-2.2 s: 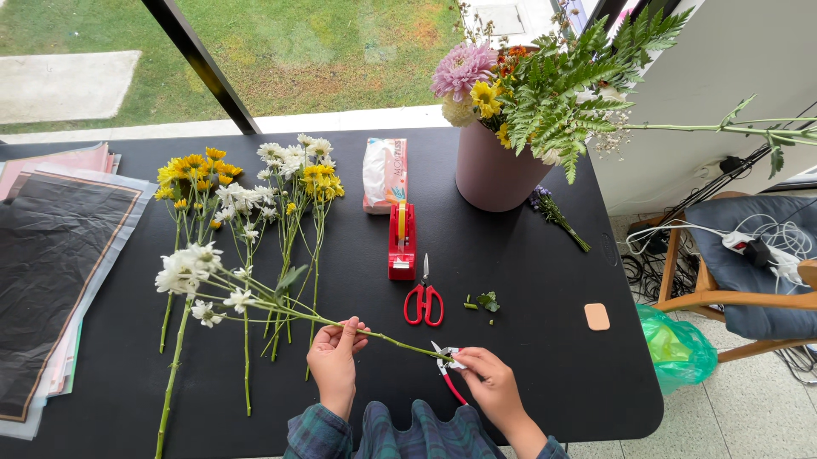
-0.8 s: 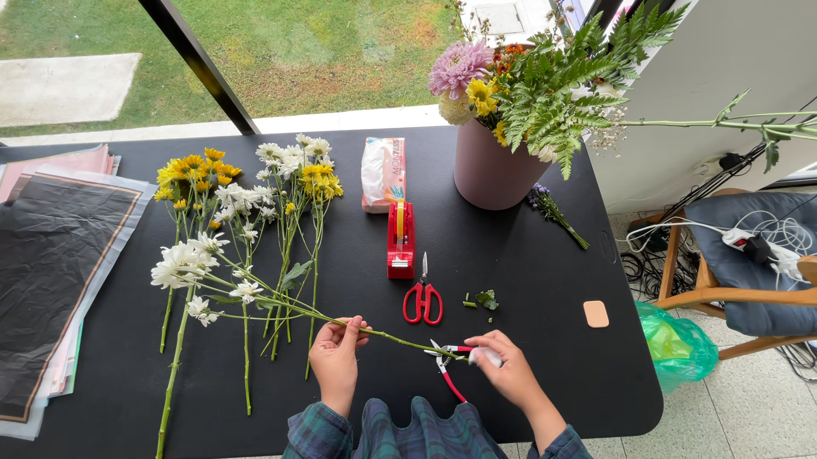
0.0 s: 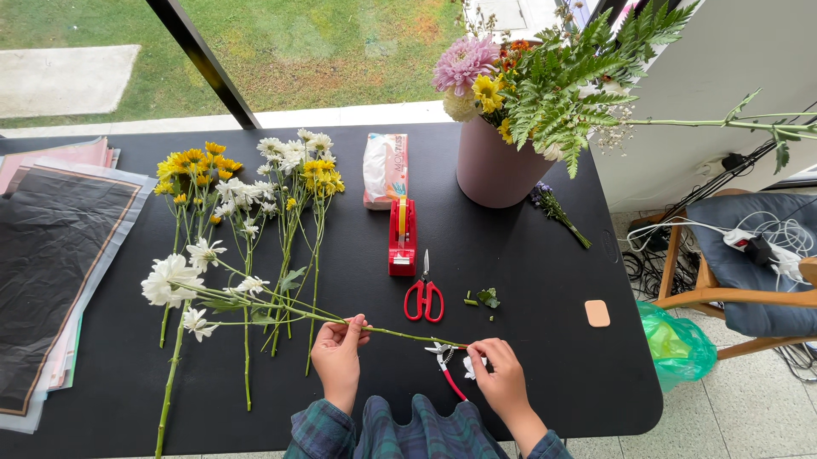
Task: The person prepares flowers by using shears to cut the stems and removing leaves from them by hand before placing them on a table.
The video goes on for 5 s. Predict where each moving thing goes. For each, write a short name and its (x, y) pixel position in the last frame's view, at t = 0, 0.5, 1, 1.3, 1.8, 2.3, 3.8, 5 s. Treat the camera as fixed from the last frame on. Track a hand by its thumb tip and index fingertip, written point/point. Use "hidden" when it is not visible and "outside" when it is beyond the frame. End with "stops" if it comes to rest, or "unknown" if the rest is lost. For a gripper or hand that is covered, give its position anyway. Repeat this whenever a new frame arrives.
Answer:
white chrysanthemum stem: (281, 310) (279, 311) (278, 306) (277, 306) (287, 297) (289, 269) (279, 278) (285, 342)
red-handled pruning shears: (451, 361) (451, 361) (451, 361) (453, 371) (509, 376) (487, 373) (444, 369) (493, 362)
crumpled white tissue: (475, 367) (472, 371) (483, 312) stops
right hand: (471, 352)/(468, 356) (475, 376)/(473, 377) (435, 398)/(455, 343) (456, 393)/(468, 344) (517, 390)/(498, 362) (483, 384)/(473, 352) (443, 379)/(446, 344) (484, 364)/(489, 337)

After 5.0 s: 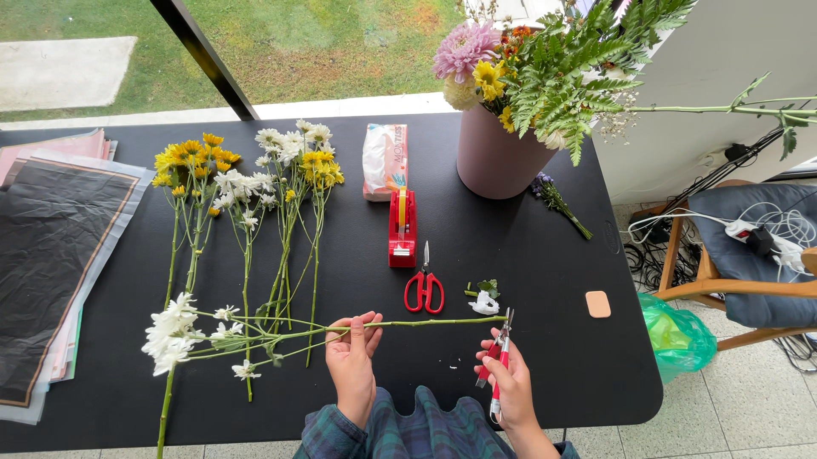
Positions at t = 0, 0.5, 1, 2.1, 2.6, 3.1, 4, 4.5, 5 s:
white chrysanthemum stem: (287, 335) (288, 334) (294, 347) (315, 384) (314, 384) (314, 384) (288, 379) (293, 344) (386, 351)
red-handled pruning shears: (498, 356) (494, 354) (485, 353) (465, 339) (465, 338) (466, 338) (465, 349) (474, 345) (474, 345)
left hand: (355, 320)/(354, 322) (355, 321)/(356, 316) (365, 327)/(365, 329) (382, 344)/(382, 348) (379, 343)/(379, 348) (379, 344)/(379, 348) (366, 341)/(366, 345) (379, 340)/(377, 340) (429, 387)/(434, 381)
right hand: (487, 357)/(492, 331) (484, 358)/(488, 330) (478, 357)/(477, 330) (468, 318)/(463, 317) (468, 317)/(463, 318) (470, 314)/(465, 320) (458, 356)/(477, 329) (485, 343)/(484, 324) (444, 361)/(437, 339)

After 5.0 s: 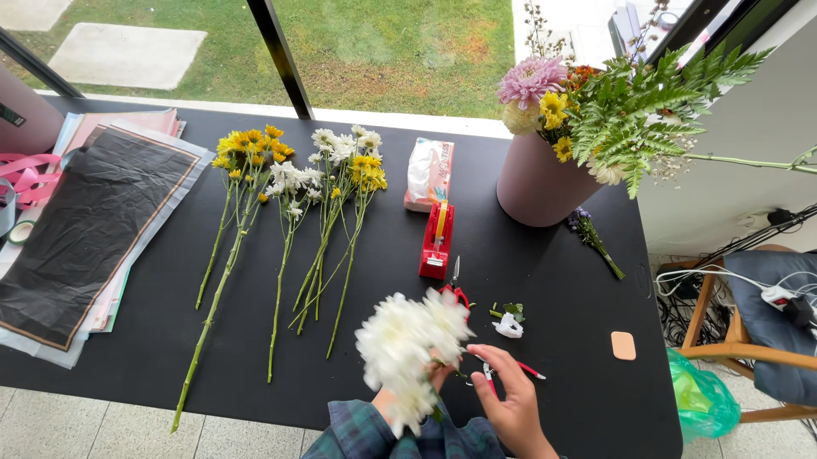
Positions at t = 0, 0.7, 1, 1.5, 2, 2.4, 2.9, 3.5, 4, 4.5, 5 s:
white chrysanthemum stem: (415, 357) (456, 389) (447, 405) (436, 403) (458, 412) (462, 403) (432, 308) (348, 256) (228, 231) (234, 216) (245, 220)
left hand: (453, 399)/(458, 394) (457, 428)/(465, 410) (444, 383)/(459, 360) (448, 388)/(453, 358) (426, 363)/(444, 345) (409, 342)/(435, 326) (410, 343)/(421, 339) (315, 328)/(324, 317) (194, 339)/(214, 334) (220, 313)/(231, 310) (234, 319)/(239, 313)
right hand: (476, 375)/(470, 352) (470, 401)/(477, 392) (480, 403)/(480, 412) (450, 423)/(468, 418) (496, 401)/(490, 380) (474, 421)/(494, 376) (470, 397)/(486, 347) (329, 310)/(328, 301) (232, 262)/(230, 261) (236, 237)/(236, 236) (244, 239)/(257, 232)

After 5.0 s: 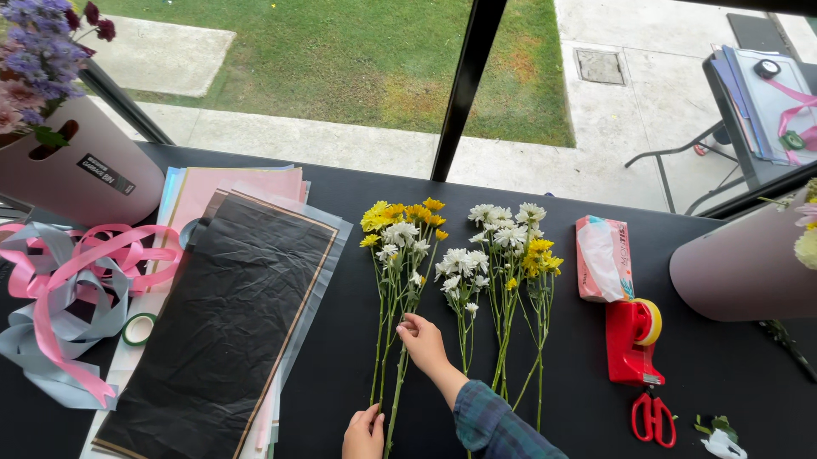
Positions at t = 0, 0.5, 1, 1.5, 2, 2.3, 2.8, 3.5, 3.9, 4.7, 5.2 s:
yellow flower stem with two blooms: (539, 347) (539, 347) (553, 361) (622, 400) (675, 438) (664, 439) (671, 409) (670, 400) (686, 407) (680, 418) (676, 412)
yellow flower stem with several blooms: (540, 354) (540, 354) (540, 354) (540, 354) (569, 403) (589, 414) (607, 425) (595, 428) (588, 423) stops
left hand: (381, 414)/(379, 403) (380, 416)/(366, 396) (428, 439)/(422, 417) (501, 432)/(491, 409) (552, 432)/(555, 425) (572, 450)/(572, 441) outside outside outside outside outside
right hand: (399, 327)/(404, 314) (529, 358)/(552, 349) (546, 369)/(544, 357) (609, 411)/(604, 391) (657, 449)/(643, 428) (645, 445)/(631, 427) (650, 411)/(638, 398) (653, 409)/(637, 386) (652, 401)/(648, 391) (640, 406)/(648, 412) (645, 399)/(649, 411)

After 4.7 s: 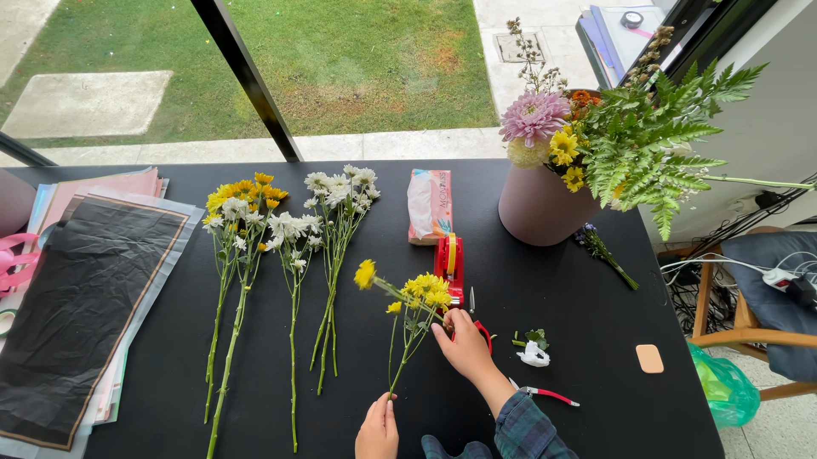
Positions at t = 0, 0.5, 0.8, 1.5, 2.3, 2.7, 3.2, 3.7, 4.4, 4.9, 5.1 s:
crumpled white tissue: (534, 354) (534, 354) (534, 354) (534, 354) (534, 354) (534, 354) (534, 354) (531, 351) (515, 353) (497, 361) (496, 362)
yellow flower stem with two blooms: (447, 325) (451, 322) (462, 321) (474, 301) (501, 331) (486, 336) (435, 345) (402, 370) (406, 385) (416, 387) (416, 399)
yellow flower stem with several blooms: (406, 354) (405, 356) (407, 358) (406, 368) (367, 344) stops
left hand: (388, 406)/(395, 397) (387, 407)/(396, 399) (388, 410)/(397, 402) (386, 421)/(395, 415) (384, 368)/(360, 351) (461, 374)/(433, 333) (451, 349)/(451, 342) (404, 365)/(406, 360) (410, 379)/(411, 375) (408, 382)/(417, 377) (440, 386)/(450, 381)
right hand: (436, 326)/(446, 331) (444, 320)/(455, 332) (456, 319)/(463, 334) (473, 298)/(470, 319) (502, 338)/(500, 355) (492, 340)/(490, 356) (469, 365)/(459, 352) (525, 376)/(518, 359) (515, 365)/(514, 343) (506, 370)/(501, 363) (503, 368)/(499, 363)

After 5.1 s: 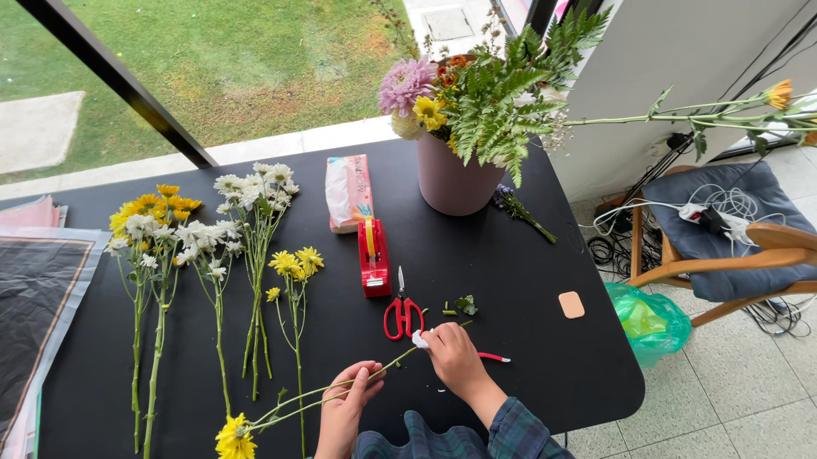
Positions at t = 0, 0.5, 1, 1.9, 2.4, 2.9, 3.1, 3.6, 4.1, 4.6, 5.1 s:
red-handled pruning shears: (480, 357) (480, 357) (480, 357) (480, 357) (480, 357) (480, 357) (480, 357) (463, 368) (465, 371) (434, 358) (436, 353)
crumpled white tissue: (421, 338) (434, 329) (440, 322) (449, 320) (460, 322) (477, 322) (487, 316) stops
yellow flower stem with two blooms: (342, 389) (333, 386) (321, 388) (319, 387) (319, 387) (298, 387) (300, 389) (300, 391) (305, 387) (318, 399) (326, 408)
left hand: (365, 371)/(377, 365) (355, 370)/(366, 365) (342, 373)/(354, 368) (346, 370)/(358, 366) (343, 373)/(356, 368) (318, 371)/(331, 366) (319, 372)/(331, 365) (321, 372)/(330, 361) (334, 374)/(336, 364) (342, 388)/(347, 380) (350, 397)/(353, 389)
right hand: (429, 342)/(424, 339) (442, 332)/(438, 329) (449, 327)/(443, 322) (459, 326)/(453, 320) (468, 329)/(463, 322) (487, 332)/(483, 325) (485, 339)/(503, 308) (467, 389)/(485, 353) (467, 381)/(475, 366) (446, 350)/(436, 350) (448, 343)/(438, 347)

